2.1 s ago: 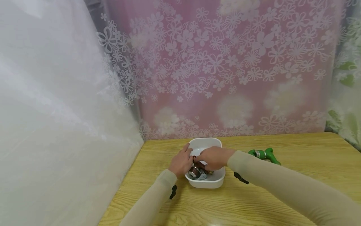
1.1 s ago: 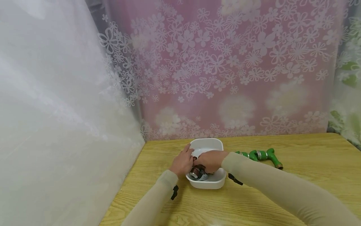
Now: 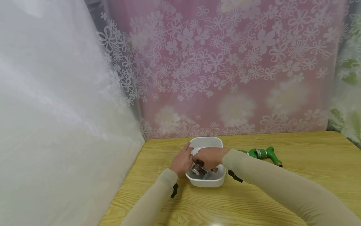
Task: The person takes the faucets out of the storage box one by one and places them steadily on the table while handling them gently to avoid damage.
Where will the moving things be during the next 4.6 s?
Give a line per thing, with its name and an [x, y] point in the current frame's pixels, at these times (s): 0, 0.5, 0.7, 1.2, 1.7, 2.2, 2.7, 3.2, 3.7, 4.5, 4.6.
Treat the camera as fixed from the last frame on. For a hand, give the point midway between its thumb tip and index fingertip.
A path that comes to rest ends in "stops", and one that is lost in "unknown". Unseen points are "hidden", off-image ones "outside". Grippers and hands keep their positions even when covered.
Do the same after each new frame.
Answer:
brown faucet: [202, 164] [204, 162] [205, 159] [212, 153] [227, 147] [247, 144] [265, 144] [278, 146] [286, 148] [287, 150] [287, 150]
right hand: [204, 167] [205, 163] [206, 161] [213, 156] [227, 150] [246, 148] [262, 148] [275, 149] [283, 151] [287, 153] [287, 152]

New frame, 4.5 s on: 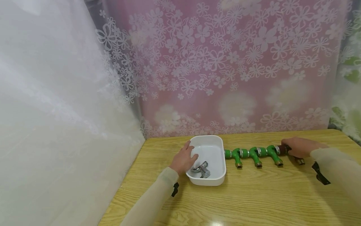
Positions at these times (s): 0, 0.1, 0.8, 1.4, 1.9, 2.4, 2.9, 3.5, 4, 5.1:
right hand: [288, 151] [288, 151] [286, 148] [269, 143] [249, 147] [230, 153] [219, 158] [208, 164] [205, 171] [208, 174]

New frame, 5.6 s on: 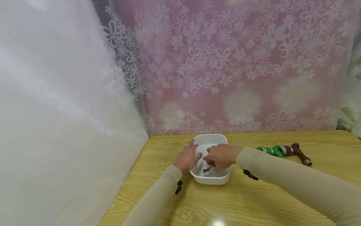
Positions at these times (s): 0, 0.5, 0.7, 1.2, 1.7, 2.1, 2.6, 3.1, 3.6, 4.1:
silver metal faucet: [210, 165] [220, 155] [229, 151] [256, 145] [279, 143] [295, 144] [306, 145] [312, 147] [313, 151] hidden
right hand: [217, 167] [225, 159] [233, 156] [257, 150] [279, 148] [293, 148] [305, 148] [314, 151] [314, 154] unknown

